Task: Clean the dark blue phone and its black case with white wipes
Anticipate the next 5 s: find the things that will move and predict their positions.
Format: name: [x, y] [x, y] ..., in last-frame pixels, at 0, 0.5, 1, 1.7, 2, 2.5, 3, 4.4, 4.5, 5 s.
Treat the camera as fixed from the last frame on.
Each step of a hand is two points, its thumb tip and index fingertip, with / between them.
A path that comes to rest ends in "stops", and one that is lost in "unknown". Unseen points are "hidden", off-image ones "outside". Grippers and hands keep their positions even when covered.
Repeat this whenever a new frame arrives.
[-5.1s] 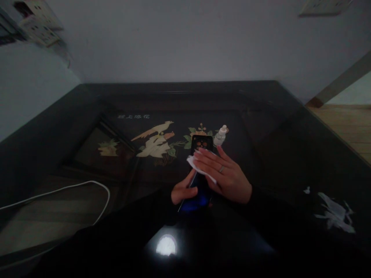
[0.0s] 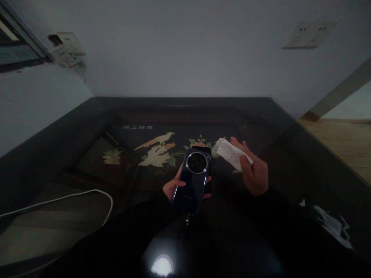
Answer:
dark blue phone: [192, 181] [195, 188] [196, 187] [198, 187] [198, 184] [196, 183] [197, 182] [193, 182] [194, 182] [199, 188]
folded white wipe: [233, 154] [205, 174] [201, 174] [201, 181] [215, 177] [213, 180] [211, 177] [214, 177] [215, 172] [208, 174]
left hand: [187, 184]/[191, 159] [191, 198]/[197, 166] [195, 196]/[196, 166] [200, 201]/[197, 165] [204, 202]/[194, 163] [204, 202]/[190, 160] [203, 205]/[193, 164] [195, 191]/[189, 161] [198, 195]/[193, 162] [204, 205]/[200, 170]
right hand: [240, 158]/[231, 142] [207, 188]/[197, 172] [207, 187]/[195, 172] [206, 196]/[195, 179] [217, 188]/[206, 174] [215, 192]/[206, 178] [210, 193]/[201, 176] [219, 186]/[206, 175] [220, 181]/[207, 168] [210, 191]/[198, 175]

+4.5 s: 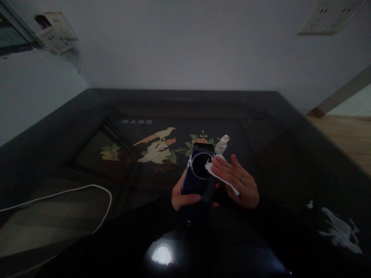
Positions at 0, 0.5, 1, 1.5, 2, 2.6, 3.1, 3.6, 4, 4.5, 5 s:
dark blue phone: [198, 183] [203, 189] [201, 186] [199, 184] [199, 183] [201, 186] [202, 187] [202, 186] [203, 186] [203, 188] [202, 182]
folded white wipe: [221, 173] [213, 175] [218, 169] [212, 172] [238, 158] [240, 169] [242, 170] [239, 170] [244, 166] [232, 169] [236, 176]
left hand: [202, 198]/[196, 161] [208, 208]/[203, 169] [205, 201]/[198, 160] [202, 198]/[197, 161] [199, 197]/[196, 158] [199, 204]/[195, 158] [201, 204]/[200, 159] [204, 204]/[197, 158] [204, 206]/[197, 158] [206, 211]/[198, 162] [204, 201]/[194, 157]
right hand: [225, 182]/[213, 169] [215, 192]/[202, 175] [221, 180]/[212, 164] [213, 186]/[201, 170] [252, 159]/[239, 153] [247, 162]/[239, 161] [244, 166]/[238, 164] [241, 167]/[236, 164] [244, 171]/[239, 158] [239, 178]/[225, 166] [231, 181]/[227, 168]

